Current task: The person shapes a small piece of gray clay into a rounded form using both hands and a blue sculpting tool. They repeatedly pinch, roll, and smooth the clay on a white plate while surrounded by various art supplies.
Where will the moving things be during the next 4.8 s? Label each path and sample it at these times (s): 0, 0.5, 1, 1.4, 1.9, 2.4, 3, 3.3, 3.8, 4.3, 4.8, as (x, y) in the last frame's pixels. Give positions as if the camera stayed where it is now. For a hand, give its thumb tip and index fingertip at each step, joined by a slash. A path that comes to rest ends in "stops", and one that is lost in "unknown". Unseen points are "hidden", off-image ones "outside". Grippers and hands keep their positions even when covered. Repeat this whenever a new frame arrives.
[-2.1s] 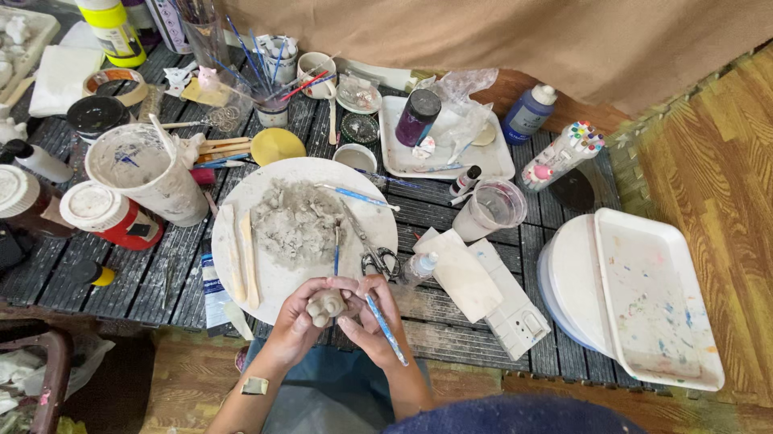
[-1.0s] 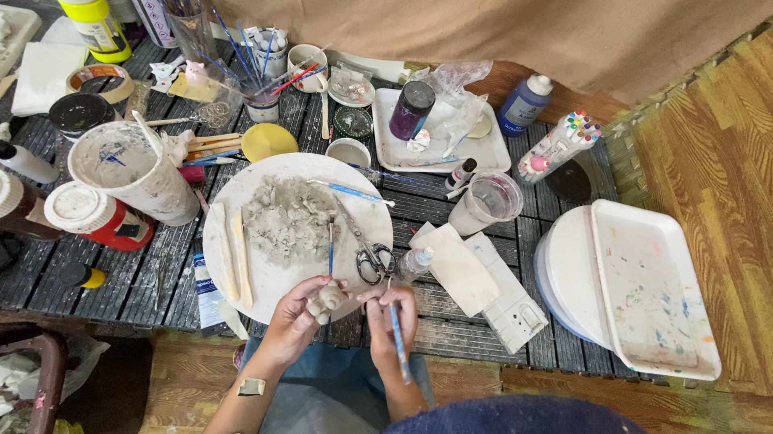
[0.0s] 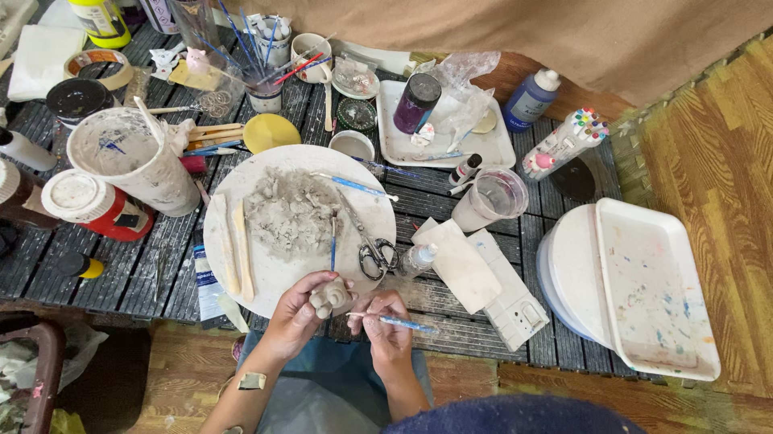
blue sculpting tool: (401, 322) (408, 310) (381, 255) (359, 192) (405, 297) (394, 298) (395, 293) (396, 293) stops
left hand: (307, 308)/(336, 276) (306, 307)/(335, 277) (294, 302)/(328, 275) (291, 300)/(326, 273) (293, 301)/(327, 273) (299, 306)/(330, 275) (303, 308)/(331, 277) stops
right hand: (368, 316)/(373, 311) (360, 310)/(371, 306) (334, 235)/(346, 239) (348, 216)/(339, 230) (369, 306)/(370, 304) (359, 308)/(361, 305) (361, 303)/(361, 300) (360, 302)/(361, 299) (362, 301)/(364, 300) (366, 298)/(367, 297) (368, 296)/(367, 297)

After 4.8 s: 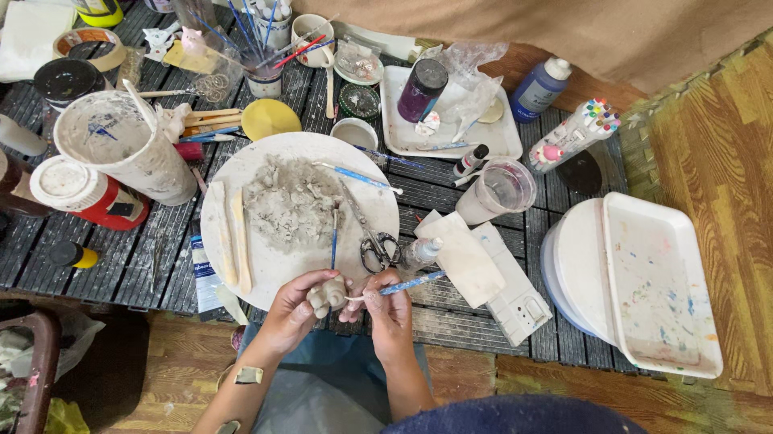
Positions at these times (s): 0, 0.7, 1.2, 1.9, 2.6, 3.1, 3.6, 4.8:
blue sculpting tool: (403, 285) (405, 287) (390, 351) (396, 362) (399, 324) (391, 322) (388, 339) (384, 346)
left hand: (304, 307)/(334, 275) (311, 310)/(339, 279) (303, 304)/(337, 275) (301, 299)/(333, 271) (304, 301)/(334, 272) (307, 302)/(333, 272) (311, 308)/(333, 265) (337, 327)/(338, 276)
right hand: (371, 291)/(369, 292) (375, 292)/(374, 292) (363, 314)/(360, 304) (366, 319)/(363, 315) (360, 294)/(376, 286) (346, 302)/(368, 286) (356, 301)/(369, 298) (369, 303)/(375, 301)

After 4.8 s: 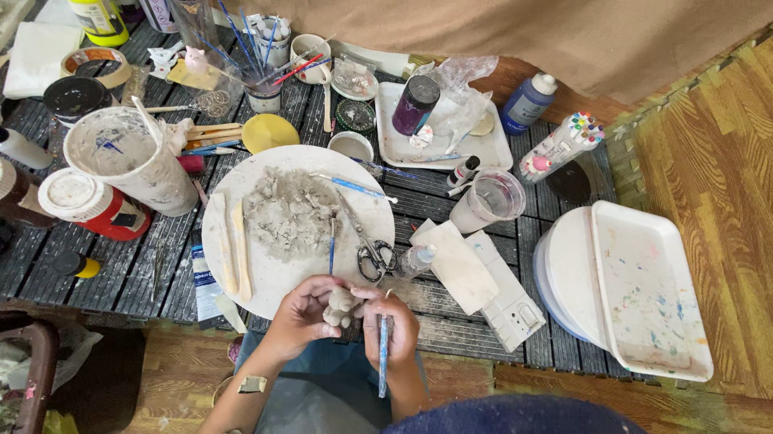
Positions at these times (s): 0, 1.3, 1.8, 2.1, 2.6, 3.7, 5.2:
small gray clay figure: (339, 306) (330, 301) (328, 301) (328, 302) (325, 308) (288, 323) (271, 301)
blue sculpting tool: (383, 350) (393, 306) (403, 300) (401, 302) (403, 319) (351, 352) (411, 302)
left hand: (337, 333)/(338, 283) (309, 316)/(334, 277) (302, 313)/(334, 275) (292, 308)/(328, 274) (330, 335)/(330, 282) (309, 334)/(280, 293) (303, 314)/(276, 258)
right hand: (368, 308)/(374, 306) (349, 291)/(360, 279) (357, 287)/(360, 278) (350, 297)/(362, 283) (364, 291)/(370, 282) (330, 322)/(333, 313) (392, 276)/(380, 262)

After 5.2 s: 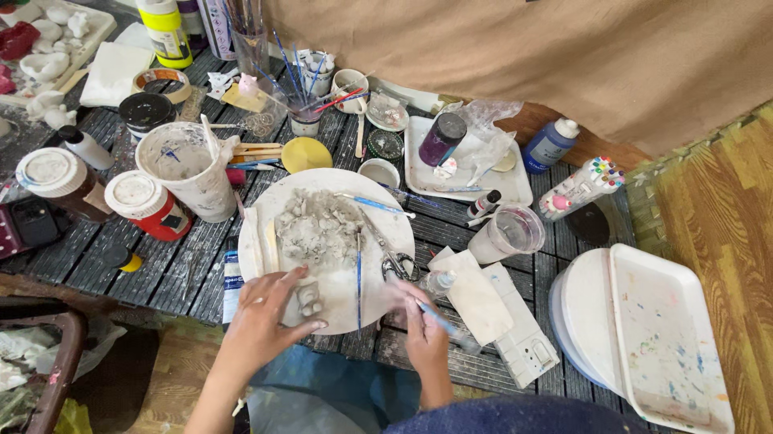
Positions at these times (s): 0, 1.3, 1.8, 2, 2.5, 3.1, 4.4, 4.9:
blue sculpting tool: (432, 315) (373, 232) stops
left hand: (321, 325)/(302, 268) (249, 270)/(249, 254) (315, 313)/(308, 286) (352, 336)/(349, 322) (366, 346)/(356, 314) (314, 318)/(307, 306) (356, 347)/(357, 328) (347, 336)/(345, 322)
right hand: (409, 297)/(398, 282) (369, 309)/(378, 297) (365, 321)/(366, 313) (359, 340)/(363, 324) (376, 338)/(377, 330) (384, 321)/(383, 315) (371, 338)/(370, 331) (379, 338)/(388, 337)

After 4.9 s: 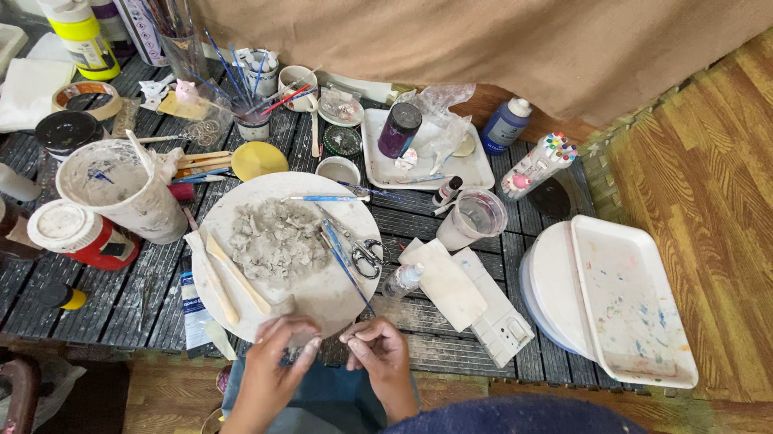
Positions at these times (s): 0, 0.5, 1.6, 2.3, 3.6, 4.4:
left hand: (319, 345)/(315, 330) (318, 325)/(321, 308) (312, 324)/(310, 320) (251, 321)/(245, 309) (275, 330)/(271, 320) (324, 357)/(315, 341)
right hand: (353, 340)/(362, 338) (359, 338)/(355, 332) (364, 322)/(371, 316) (364, 315)/(355, 302) (328, 301)/(326, 292) (338, 345)/(341, 338)

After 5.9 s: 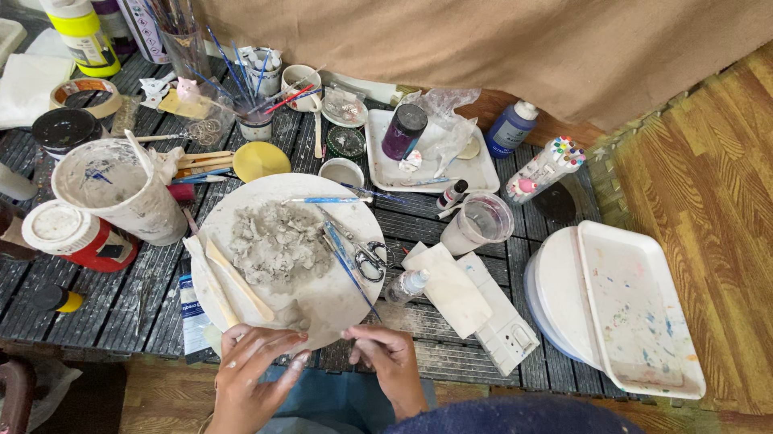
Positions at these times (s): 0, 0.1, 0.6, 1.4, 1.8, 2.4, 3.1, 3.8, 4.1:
left hand: (305, 355)/(298, 339) (306, 354)/(299, 338) (309, 355)/(302, 337) (345, 248)/(344, 251) (337, 223)/(334, 216) (349, 205)/(348, 209) (345, 211)/(344, 212) (291, 240)/(297, 234) (289, 248)/(297, 229)
right hand: (361, 345)/(356, 334) (356, 347)/(359, 341) (369, 337)/(373, 329) (383, 330)/(384, 323) (390, 329)/(390, 321) (387, 327)/(388, 320) (391, 328)/(390, 320) (383, 331)/(378, 325) (380, 328)/(375, 321)

